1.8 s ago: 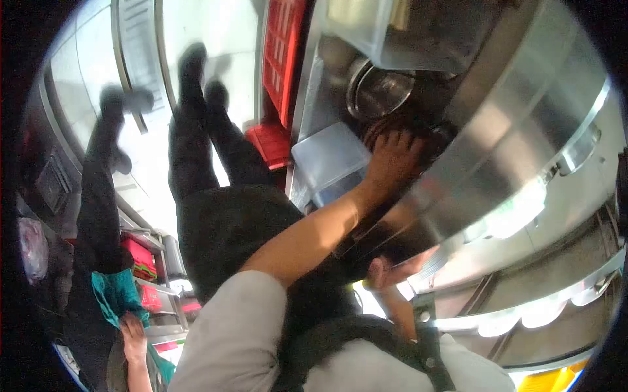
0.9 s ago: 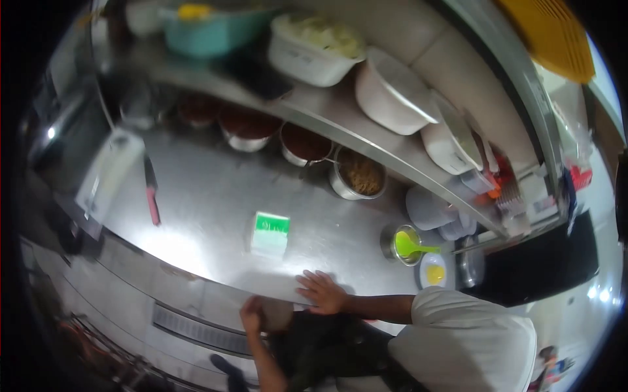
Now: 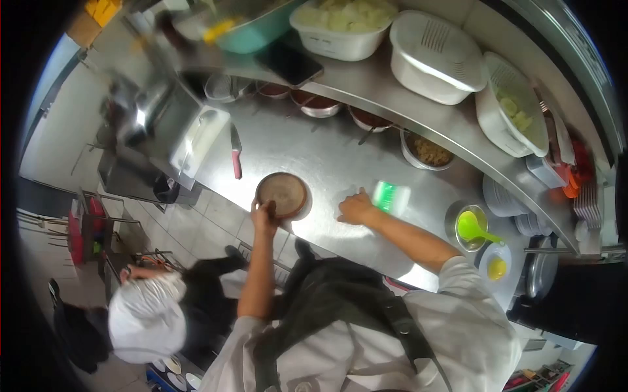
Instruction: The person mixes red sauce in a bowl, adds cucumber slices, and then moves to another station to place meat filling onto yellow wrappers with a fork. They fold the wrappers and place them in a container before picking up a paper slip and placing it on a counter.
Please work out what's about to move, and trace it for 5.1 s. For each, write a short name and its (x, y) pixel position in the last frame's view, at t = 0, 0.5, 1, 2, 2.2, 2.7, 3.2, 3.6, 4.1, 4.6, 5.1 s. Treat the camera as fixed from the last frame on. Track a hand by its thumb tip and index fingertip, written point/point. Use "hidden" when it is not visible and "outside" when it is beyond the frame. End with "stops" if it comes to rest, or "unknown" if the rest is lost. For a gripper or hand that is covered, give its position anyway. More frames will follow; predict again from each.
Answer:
round brown clay bowl: (281, 195) (305, 186) (305, 186) (253, 165) (252, 166) (266, 168) stops
green and white box: (391, 198) (450, 207) stops
metal spoon: hidden hidden hidden (309, 102) (309, 102) (309, 102) (309, 102) (311, 104) (318, 107) (332, 109) (323, 100)
left hand: (271, 201)/(263, 195) (299, 224)/(304, 229) (280, 178)/(282, 180) (231, 163)/(230, 154) (216, 159)/(218, 155) (215, 164)/(216, 162) stops
right hand: (339, 218)/(347, 211) (301, 126)/(305, 122) (301, 126)/(301, 120) (261, 156)/(268, 147) (246, 149)/(254, 142) (272, 150)/(277, 149) (307, 122)/(308, 123) (308, 117)/(307, 115) (318, 107)/(323, 103) (329, 110)/(330, 109) (322, 97)/(328, 97)

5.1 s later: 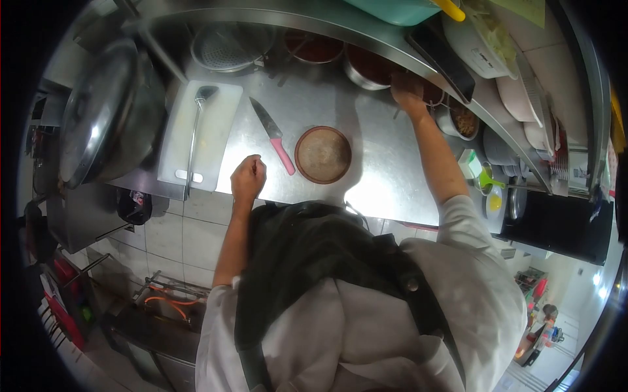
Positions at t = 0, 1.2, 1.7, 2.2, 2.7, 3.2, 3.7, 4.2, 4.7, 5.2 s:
left hand: (258, 162)/(257, 158) (258, 163)/(258, 158) (261, 164)/(260, 160) (267, 160)/(264, 158) (271, 181)/(268, 177) (268, 181)/(267, 177) (257, 171)/(255, 169) stops
right hand: (395, 74)/(395, 74) (284, 64)/(279, 66) (361, 121)/(360, 120) (379, 147)/(377, 141) (440, 111)/(440, 106) (454, 110)/(453, 106) (439, 106)/(447, 98) (391, 70)/(388, 71) (407, 73)/(401, 76) (385, 78)/(389, 79)

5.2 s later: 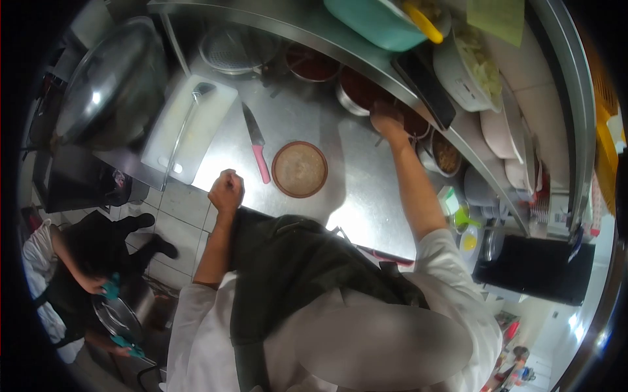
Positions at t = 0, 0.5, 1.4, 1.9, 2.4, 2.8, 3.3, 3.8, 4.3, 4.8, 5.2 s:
round brown clay bowl: (299, 169) (299, 169) (299, 169) (299, 169) (299, 169) (303, 162) (289, 125) (282, 112) (279, 110) (279, 110) (284, 112)
metal spoon: (293, 64) (295, 63) (295, 60) (305, 66) (315, 71) (316, 75) (308, 79) (301, 119) (307, 68) (310, 82) (297, 111)
left hand: (233, 175)/(233, 173) (234, 176)/(235, 176) (237, 184)/(237, 180) (240, 187)/(241, 184) (280, 204)/(283, 204) (291, 179)/(301, 190) (281, 143)/(293, 152) (274, 138)/(276, 136) (246, 138)/(252, 138) (252, 121)/(256, 120) (261, 100)/(261, 96)
right hand: (373, 105)/(376, 106) (289, 72)/(290, 67) (327, 67)/(327, 67) (287, 80)/(286, 82) (313, 77)/(317, 72) (320, 77)/(316, 78) (312, 86)/(309, 86) (309, 140)/(309, 127) (311, 79)/(312, 75) (311, 95)/(307, 91) (300, 132)/(304, 121)

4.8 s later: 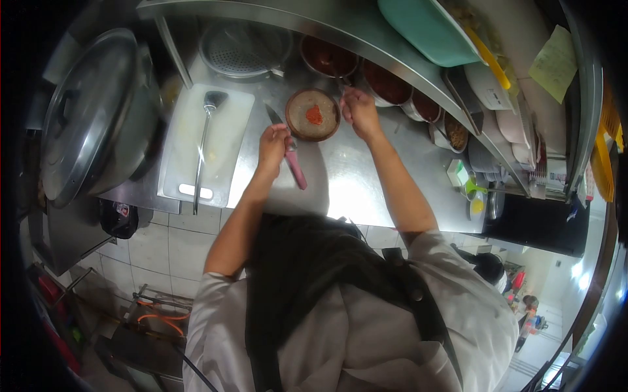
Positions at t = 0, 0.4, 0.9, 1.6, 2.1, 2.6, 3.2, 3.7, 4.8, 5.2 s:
round brown clay bowl: (313, 116) (314, 115) (321, 122) (343, 155) (342, 155) (365, 169) (381, 178) (385, 179) (394, 185) (398, 184)
metal spoon: (342, 83) (331, 114) (345, 66) (355, 83) (350, 86) (370, 176) (393, 194) (401, 189) (395, 198) (391, 199)
left hand: (284, 130)/(286, 127) (285, 104)/(283, 98) (294, 123)/(292, 114) (318, 153)/(318, 145) (318, 155)/(316, 145) (340, 173)/(337, 165) (354, 180)/(346, 172) (360, 186)/(358, 188) (372, 199)/(367, 198) (378, 200)/(374, 196)
right hand: (346, 97)/(340, 93) (340, 137)/(340, 124) (344, 67)/(348, 65) (351, 95)/(350, 91) (352, 98)/(349, 92) (381, 193)/(374, 181) (403, 206)/(394, 196) (408, 204)/(403, 198) (398, 213)/(394, 205) (394, 215)/(390, 209)

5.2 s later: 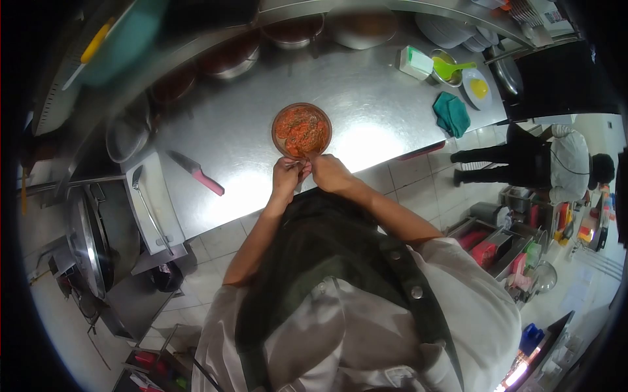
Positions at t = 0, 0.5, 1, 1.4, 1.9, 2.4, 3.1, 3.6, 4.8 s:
metal spoon: (306, 152) (314, 149) (314, 141) (305, 146) (296, 144) (309, 128) (321, 115) (322, 117) (305, 153)
left hand: (299, 160)/(295, 157) (276, 148)/(276, 142) (276, 156)/(275, 145) (274, 161)/(266, 150) (267, 163)/(264, 153) (265, 148)/(263, 139) (277, 145)/(276, 137) (278, 145)/(276, 139) (277, 145)/(278, 143)
right hand: (318, 168)/(315, 163) (323, 164)/(311, 152) (330, 156)/(321, 144) (323, 162)/(312, 148) (318, 159)/(307, 147) (324, 144)/(312, 130) (331, 124)/(319, 112) (337, 124)/(330, 114) (316, 164)/(312, 162)

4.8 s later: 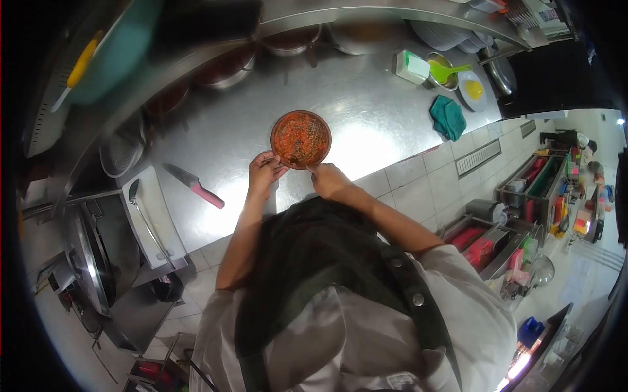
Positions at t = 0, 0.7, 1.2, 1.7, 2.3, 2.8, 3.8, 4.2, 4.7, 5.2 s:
metal spoon: (305, 165) (323, 142) (323, 142) (322, 139) (320, 139) (314, 140) (302, 157) (301, 150) (300, 150) (294, 141)
left hand: (277, 156)/(277, 153) (277, 156)/(277, 154) (279, 157)/(278, 154) (282, 157)/(276, 150) (282, 157)/(277, 150) (282, 158)/(277, 151) (283, 158)/(280, 153) (281, 160)/(280, 155) (272, 165)/(270, 156) (266, 167)/(266, 159)
right hand: (317, 176)/(312, 173) (338, 155)/(338, 153) (332, 155)/(333, 154) (332, 147)/(329, 129) (332, 147)/(330, 134) (330, 144)/(325, 133) (320, 160)/(312, 157) (319, 157)/(307, 150) (316, 164)/(305, 151) (308, 153)/(300, 143)

